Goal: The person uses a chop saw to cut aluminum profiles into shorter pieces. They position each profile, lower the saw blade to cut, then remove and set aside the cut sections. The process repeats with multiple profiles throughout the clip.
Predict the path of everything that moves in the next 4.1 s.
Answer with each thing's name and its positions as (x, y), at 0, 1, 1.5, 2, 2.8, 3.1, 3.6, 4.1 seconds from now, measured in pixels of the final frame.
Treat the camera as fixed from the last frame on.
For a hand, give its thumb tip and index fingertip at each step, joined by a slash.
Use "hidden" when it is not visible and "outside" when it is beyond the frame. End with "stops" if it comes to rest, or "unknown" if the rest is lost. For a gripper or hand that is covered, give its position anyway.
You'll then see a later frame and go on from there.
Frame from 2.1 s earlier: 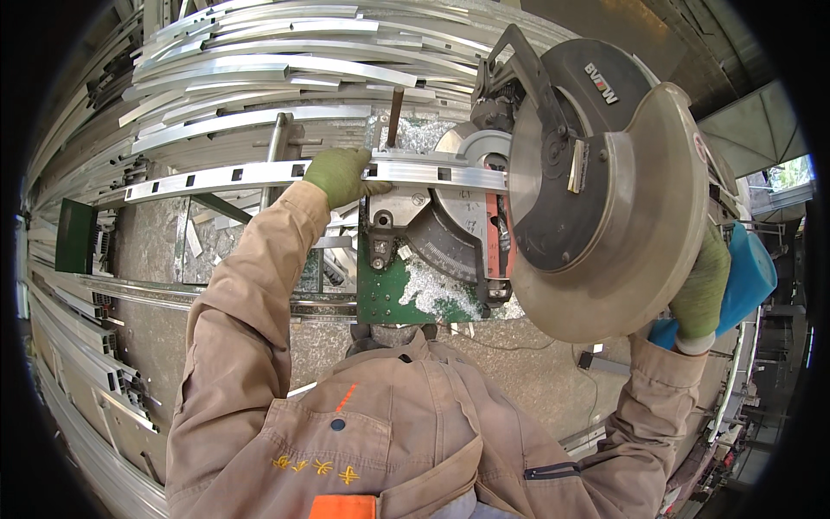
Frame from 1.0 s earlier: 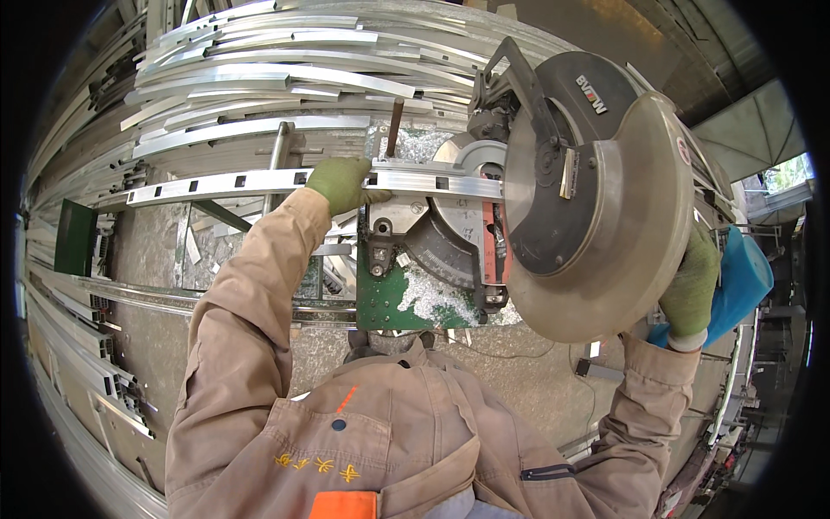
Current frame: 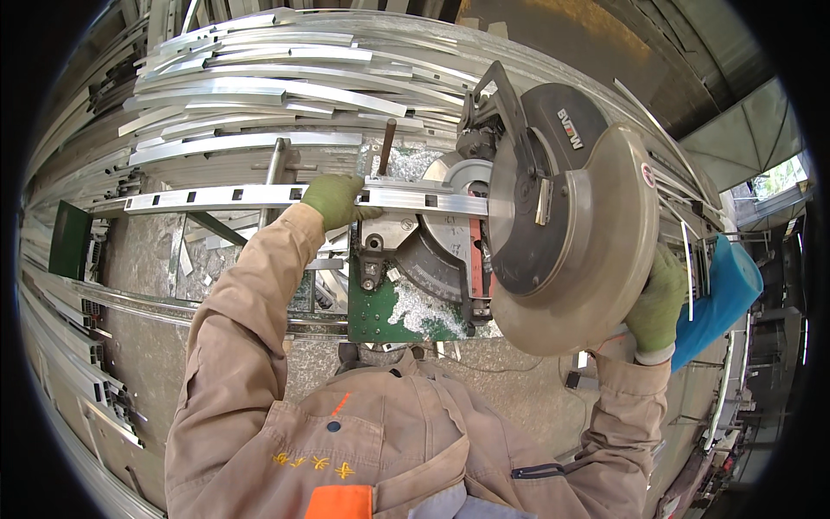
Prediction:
chop saw head with blade guard: (571, 223) (557, 234) (556, 237) (552, 240) (595, 120) stops
long aluminum profile with square holes: (305, 196) (303, 195) (305, 196) (304, 196) (310, 198) (305, 240) (315, 325) (388, 351)
left hand: (378, 214)/(355, 190) (379, 214)/(354, 191) (379, 214)/(356, 191) (378, 214)/(355, 190) (370, 218)/(346, 194) (355, 257)/(327, 232) (339, 333)/(313, 315) (396, 372)/(373, 362)
right hand: (614, 268)/(629, 245) (596, 289)/(613, 266) (587, 296)/(604, 280) (582, 300)/(599, 283) (680, 129)/(710, 111) (570, 262)/(575, 252) (483, 218)/(487, 222) (616, 318)/(616, 322)

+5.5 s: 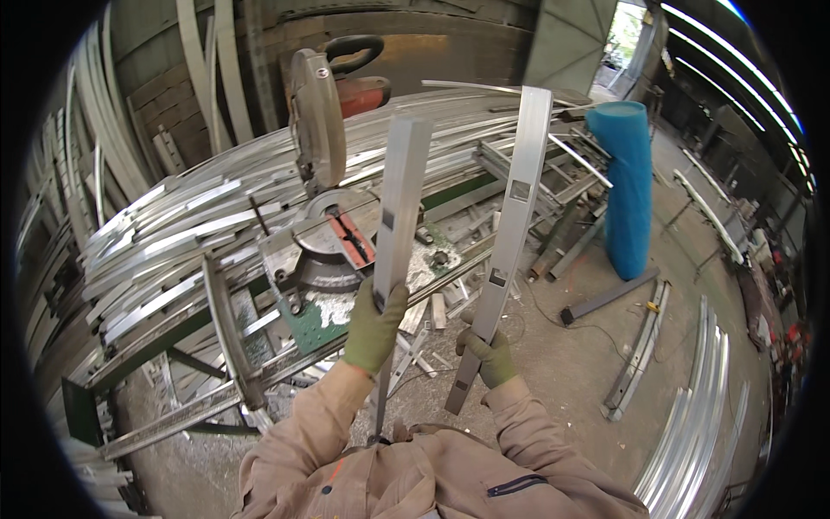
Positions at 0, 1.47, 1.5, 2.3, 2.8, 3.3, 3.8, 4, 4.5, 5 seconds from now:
long aluminum profile with square holes: (392, 266) (411, 319) (410, 319) (431, 343) (454, 353) (452, 358) (449, 361) (445, 360) stops
short aluminum profile with square holes: (506, 253) (469, 341) (469, 341) (467, 358) (482, 361) (488, 365) (473, 374) stops
left hand: (402, 287)/(390, 283) (420, 328)/(395, 326) (421, 331)/(397, 327) (417, 369)/(416, 348) (436, 402)/(432, 360) (458, 435)/(411, 373) (439, 436)/(397, 380) (437, 436)/(395, 380) (437, 439)/(393, 385) (440, 440)/(395, 388)
right hand: (463, 337)/(463, 318) (456, 360)/(435, 348) (453, 363)/(433, 351) (444, 390)/(424, 378) (449, 403)/(427, 391) (452, 426)/(438, 405) (495, 327)/(486, 318) (488, 331)/(482, 322) (479, 335)/(475, 324) (479, 338)/(476, 322)

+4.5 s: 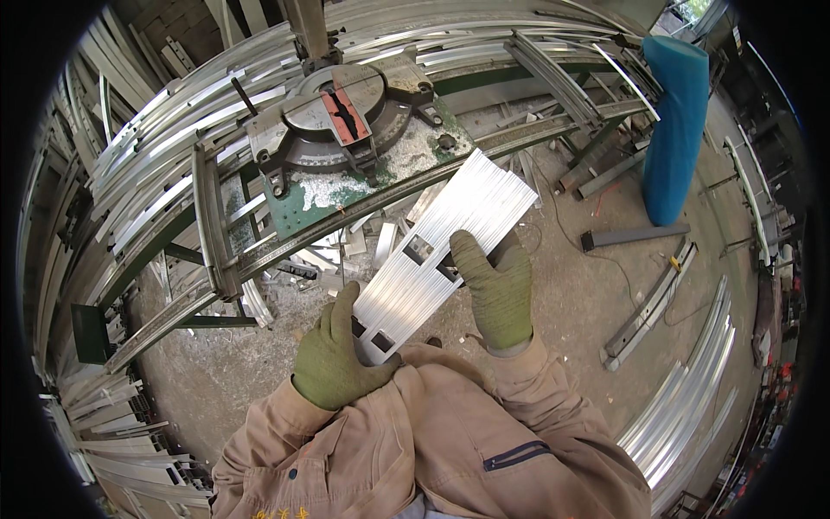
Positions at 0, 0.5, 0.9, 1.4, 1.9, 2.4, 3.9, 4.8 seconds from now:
long aluminum profile with square holes: (406, 262) (405, 262) (408, 266) (414, 269) (418, 265) (420, 265) (432, 260) (418, 274)
short aluminum profile with square holes: (434, 282) (433, 284) (437, 288) (441, 291) (446, 286) (447, 285) (453, 282) (445, 297)
left hand: (393, 357)/(346, 283) (396, 360)/(350, 287) (399, 361)/(352, 290) (400, 362)/(358, 288) (401, 359)/(359, 285) (400, 357)/(358, 286) (402, 351)/(371, 279) (393, 355)/(354, 286)
right hand: (454, 236)/(455, 220) (452, 239)/(457, 218) (455, 242)/(461, 222) (468, 240)/(468, 222) (470, 234)/(471, 220) (470, 230)/(471, 216) (484, 223)/(481, 219) (493, 228)/(527, 181)

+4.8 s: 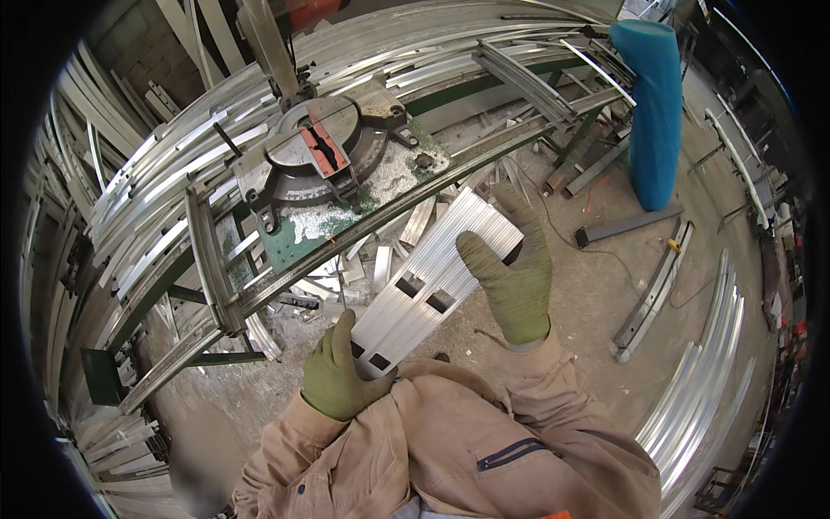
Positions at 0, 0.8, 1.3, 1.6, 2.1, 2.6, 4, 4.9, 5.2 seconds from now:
long aluminum profile with square holes: (399, 293) (404, 303) (391, 301) (372, 329) (166, 339) (189, 199) (164, 148) (256, 295) (261, 296)
short aluminum profile with square holes: (428, 311) (434, 322) (420, 321) (392, 347) (223, 358) (231, 253) (207, 220) (319, 318) (317, 316)
left hand: (391, 372)/(345, 311) (400, 380)/(354, 319) (399, 378)/(353, 318) (377, 373)/(355, 316) (347, 347)/(355, 309) (236, 313)/(205, 293) (247, 249)/(256, 234) (239, 275)/(256, 273) (245, 274)/(253, 276)
right hand: (459, 241)/(489, 191) (464, 256)/(489, 211) (458, 267)/(514, 191) (423, 352)/(396, 283) (395, 350)/(371, 301) (388, 340)/(391, 278) (367, 327)/(388, 268) (381, 326)/(372, 278) (371, 330)/(358, 281)

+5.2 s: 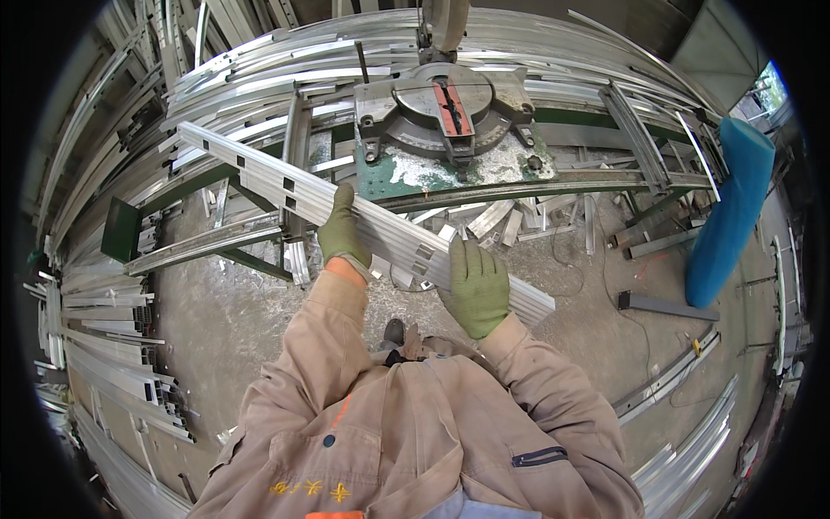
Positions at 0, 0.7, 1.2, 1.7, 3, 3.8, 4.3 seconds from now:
long aluminum profile with square holes: (350, 210) (232, 147) (387, 156) (392, 113) (389, 121) (394, 126) (404, 108)
short aluminum profile with square holes: (396, 252) (204, 147) (343, 147) (364, 102) (357, 111) (355, 118) (367, 99)
left hand: (343, 183)/(344, 190) (264, 217)/(226, 185) (341, 177)/(344, 134) (358, 124)/(367, 99) (340, 141)/(338, 101) (330, 146)/(326, 111) (343, 138)/(335, 106)
right hand: (440, 287)/(455, 236) (471, 276)/(495, 238) (448, 242)/(469, 210) (426, 209)/(448, 186) (394, 124)/(393, 108) (438, 117)/(447, 103) (464, 103)/(472, 95)

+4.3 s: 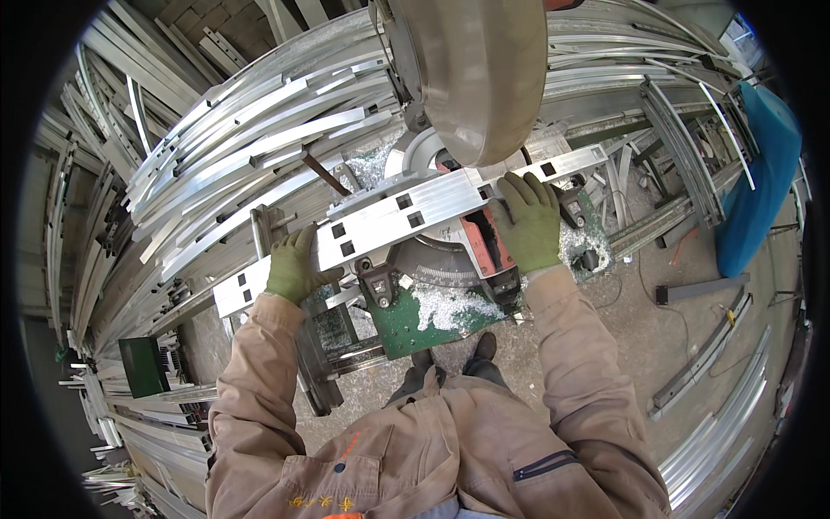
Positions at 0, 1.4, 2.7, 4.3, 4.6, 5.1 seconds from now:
chop saw head with blade guard: (469, 71) (469, 71) (469, 71) (469, 71) (469, 71) (478, 33)
long aluminum profile with square holes: (409, 222) (369, 232) (306, 260) (332, 249) (386, 217) (393, 219)
short aluminum profile with square holes: (353, 223) (336, 225) (284, 247) (295, 247) (337, 222) (343, 218)
left hand: (339, 274)/(312, 226) (346, 264)/(321, 212) (230, 285)/(230, 287) (296, 283)/(254, 257) (355, 255)/(318, 214) (351, 257)/(318, 219)
right hand: (494, 203)/(503, 183) (498, 188)/(504, 173) (369, 208)/(368, 192) (351, 220)/(352, 202) (347, 225)/(353, 199) unknown

